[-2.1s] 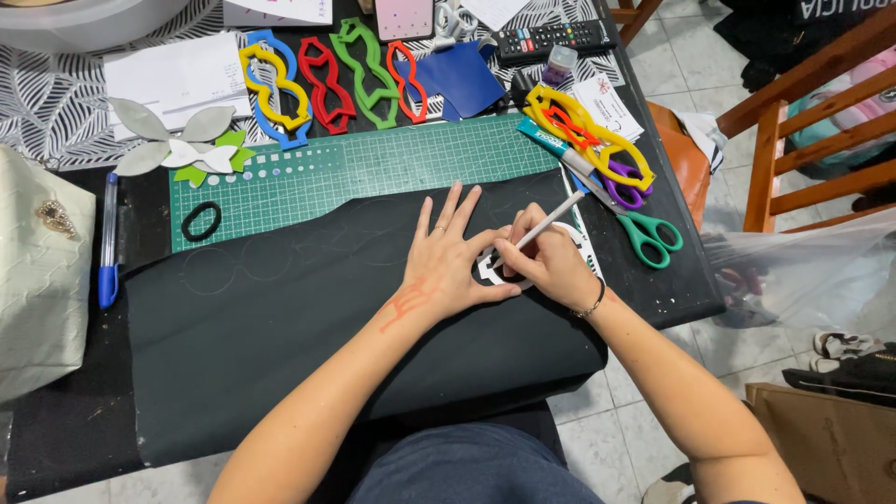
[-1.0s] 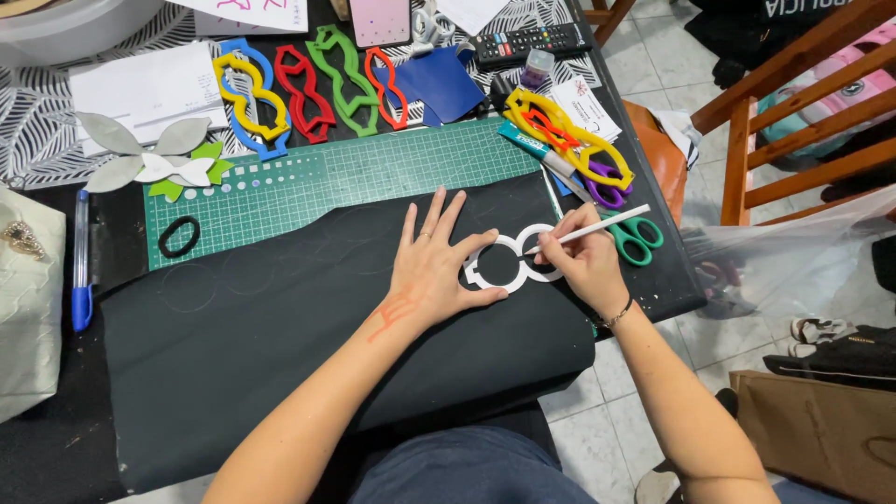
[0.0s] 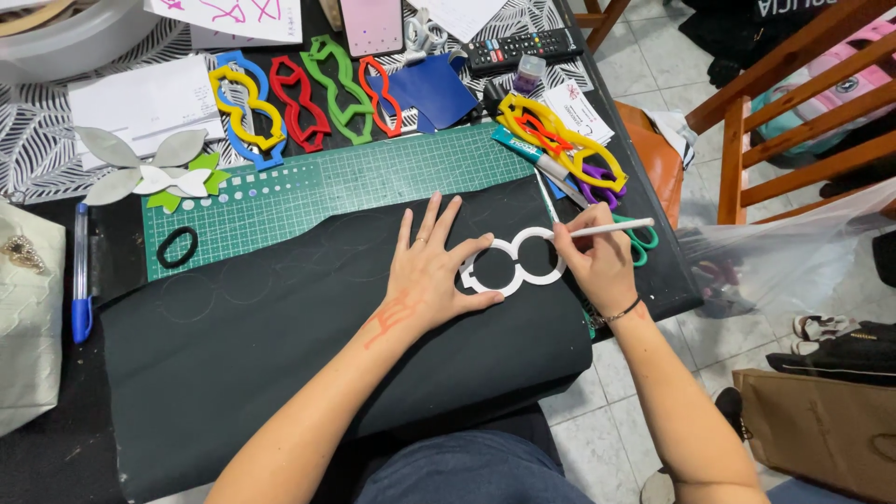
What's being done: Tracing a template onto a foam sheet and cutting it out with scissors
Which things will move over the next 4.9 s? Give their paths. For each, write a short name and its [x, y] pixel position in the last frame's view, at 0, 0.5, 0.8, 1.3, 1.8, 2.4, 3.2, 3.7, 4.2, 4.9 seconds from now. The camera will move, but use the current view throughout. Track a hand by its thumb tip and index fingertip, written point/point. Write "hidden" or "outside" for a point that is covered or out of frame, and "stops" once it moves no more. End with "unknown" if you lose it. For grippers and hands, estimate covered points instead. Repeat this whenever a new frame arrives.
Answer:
white pencil: [599, 230] [613, 242] [603, 232] [575, 238] [575, 240] [579, 243] [598, 222] [611, 245] [615, 243] [590, 263]
right hand: [558, 226]/[575, 231] [578, 234]/[594, 244] [564, 226]/[578, 233] [529, 238]/[548, 245] [529, 244]/[550, 251] [535, 248]/[554, 256] [556, 246]/[576, 245] [567, 238]/[586, 248] [570, 235]/[589, 247] [538, 261]/[563, 270]

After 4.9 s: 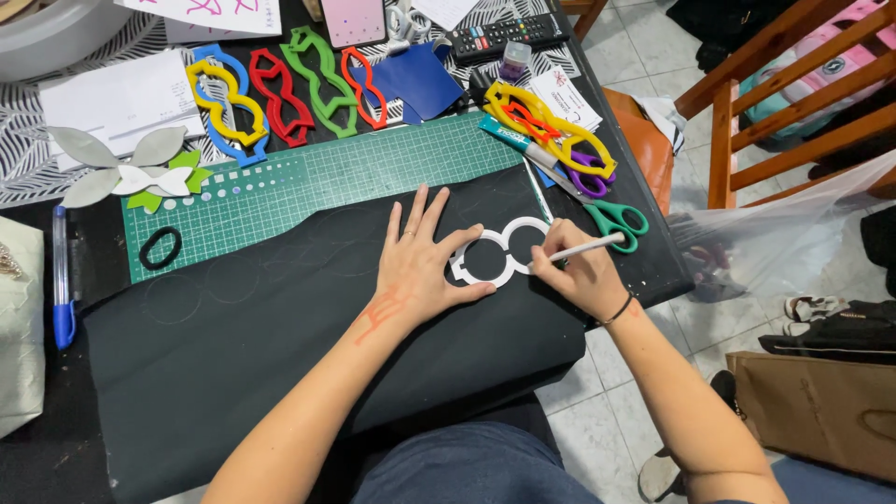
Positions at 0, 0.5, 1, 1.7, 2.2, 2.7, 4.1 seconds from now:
white double-ring plastic template: [505, 252] [504, 253] [470, 222] [451, 208] stops
white pencil: [580, 249] [566, 231] [645, 233] [565, 267] [562, 267] [562, 268] [562, 275]
left hand: [493, 292]/[479, 228] [491, 292]/[479, 228] [465, 266]/[442, 206] [444, 245]/[419, 187] stops
right hand: [528, 249]/[554, 257] [520, 236]/[538, 244] [595, 210]/[613, 213] [525, 244]/[539, 254] [521, 243]/[538, 255] [526, 241]/[539, 254] [526, 248]/[539, 261]

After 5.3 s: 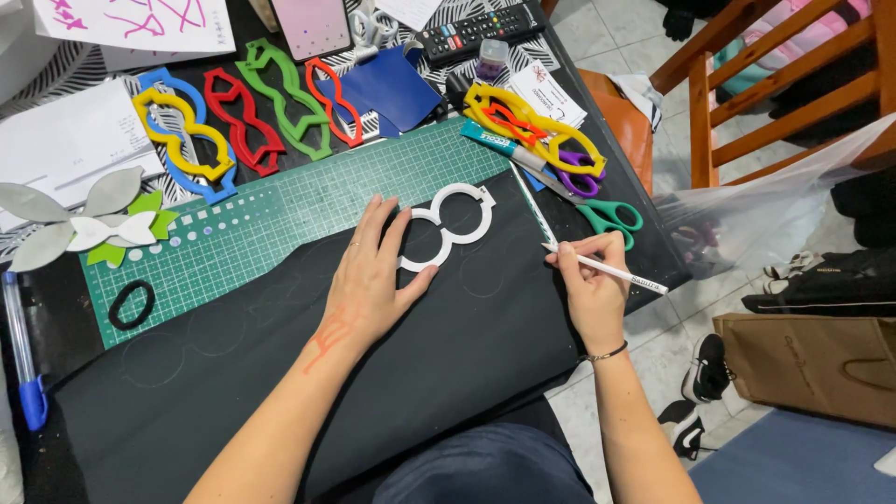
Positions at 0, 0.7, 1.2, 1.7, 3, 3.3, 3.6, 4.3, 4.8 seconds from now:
white pencil: [606, 269] [610, 272] [607, 271] [606, 271] [611, 277] [615, 285] [577, 292] [530, 292] [520, 295]
right hand: [567, 242]/[579, 253] [572, 242]/[583, 255] [566, 245]/[579, 257] [565, 245]/[578, 256] [573, 243]/[588, 243] [579, 246]/[592, 250] [530, 272]/[549, 273] [478, 272]/[494, 282] [471, 275]/[488, 285]

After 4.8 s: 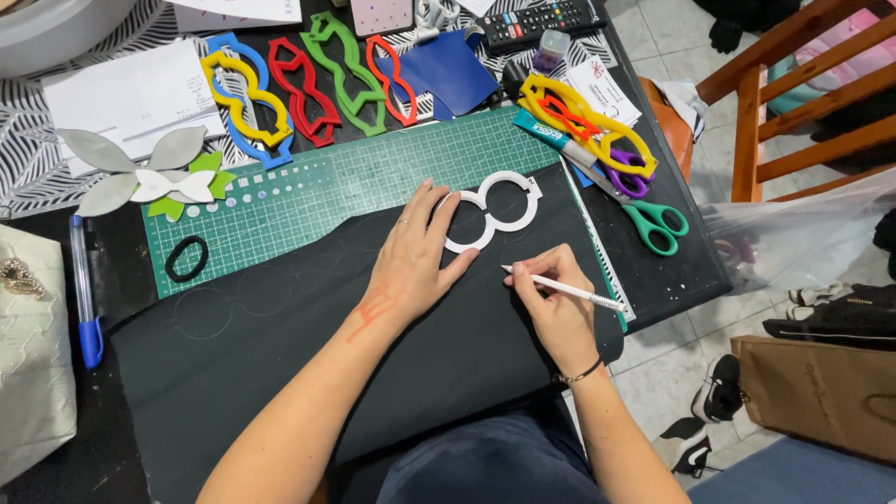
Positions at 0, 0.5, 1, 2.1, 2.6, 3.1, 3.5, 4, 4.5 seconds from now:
white double-ring plastic template: [486, 211] [486, 212] [486, 211] [487, 213] [482, 215] [505, 214] [530, 266] [580, 227] [608, 111]
white pencil: [564, 288] [565, 290] [570, 289] [581, 289] [619, 291] [586, 324] [599, 288] [627, 270] [637, 161]
left hand: [475, 252]/[457, 196] [475, 252]/[458, 196] [475, 253]/[458, 197] [482, 262]/[459, 193] [479, 257]/[446, 184] [489, 263]/[465, 191] [503, 302]/[517, 255] [504, 302]/[520, 263] [503, 297]/[473, 305]
right hand: [517, 264]/[531, 275] [516, 267]/[531, 278] [520, 268]/[534, 277] [529, 267]/[543, 276] [573, 266]/[587, 275] [580, 273]/[599, 234] [540, 287]/[572, 222] [580, 257]/[616, 200] [596, 158]/[644, 102]

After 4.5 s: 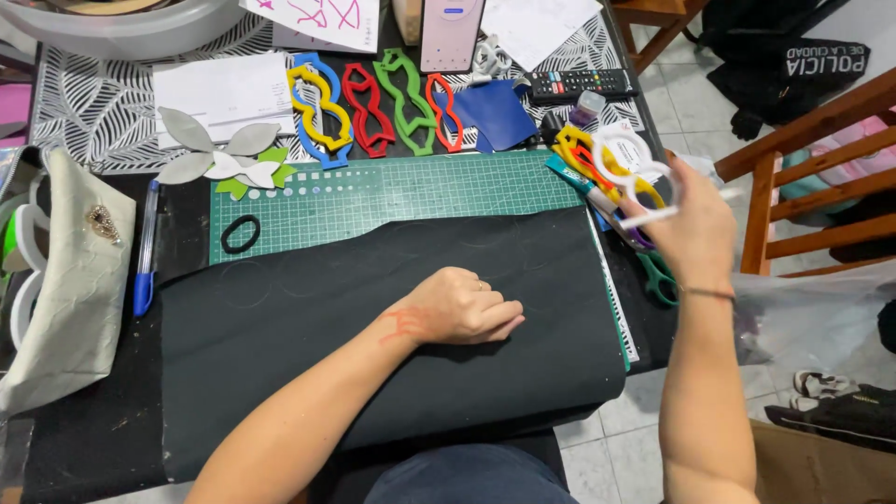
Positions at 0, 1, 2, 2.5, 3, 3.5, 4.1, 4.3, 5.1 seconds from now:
white double-ring plastic template: [633, 167] [602, 151] stops
white pencil: [655, 214] [706, 225] [655, 277] [677, 291] stops
green-handled scissors: [650, 265] [650, 265] [650, 265] [651, 262] [685, 280] [707, 311] [716, 307] [684, 300] [679, 297]
black foam sheet: [389, 336] [389, 336] [389, 336] [389, 336] [389, 336] [392, 336] [419, 336] [418, 337] [423, 328]
left hand: [521, 313]/[492, 316] [519, 304]/[490, 311] [517, 296]/[495, 306] [524, 290]/[510, 294] [529, 269]/[535, 262] [590, 255]/[554, 207] [613, 236]/[605, 222] stops
right hand: [618, 205]/[666, 163] [673, 201]/[678, 192] [646, 303]/[658, 286] [677, 292]/[678, 252] [712, 308]/[711, 271] [714, 349]/[715, 314] [756, 358]/[737, 324] [730, 345]/[694, 308] [727, 339]/[709, 302]

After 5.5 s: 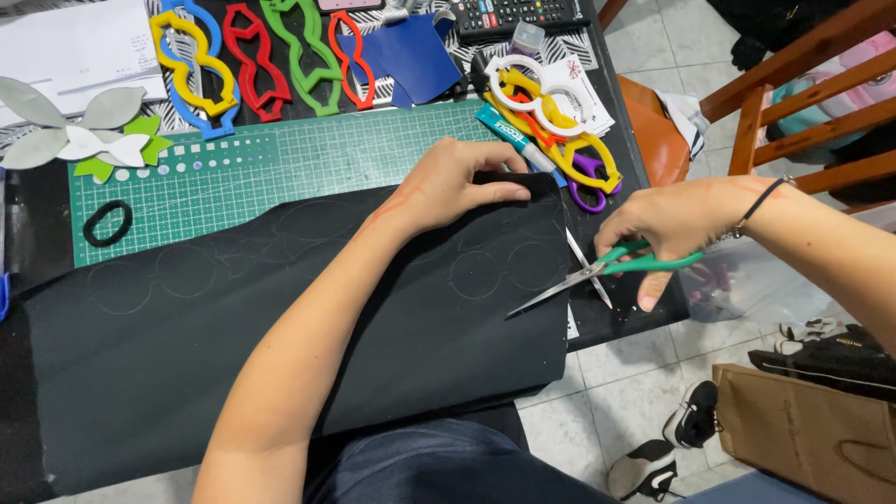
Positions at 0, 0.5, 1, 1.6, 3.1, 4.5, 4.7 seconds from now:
green-handled scissors: [599, 267] [594, 275] [588, 280] [575, 287] [534, 311] [511, 328] [501, 322]
black foam sheet: [311, 316] [308, 319] [309, 321] [310, 322] [305, 327] [287, 333] [286, 335]
left hand: [528, 197]/[521, 184] [528, 195]/[520, 184] [527, 196]/[520, 182] [527, 191]/[522, 179] [531, 193]/[531, 177] [525, 183]/[522, 164] [525, 185]/[523, 165]
right hand: [645, 313]/[622, 272] [636, 325]/[623, 283] [629, 331]/[626, 283] [613, 338]/[602, 293] [546, 369]/[546, 302] [503, 382]/[539, 348] [491, 383]/[527, 342]

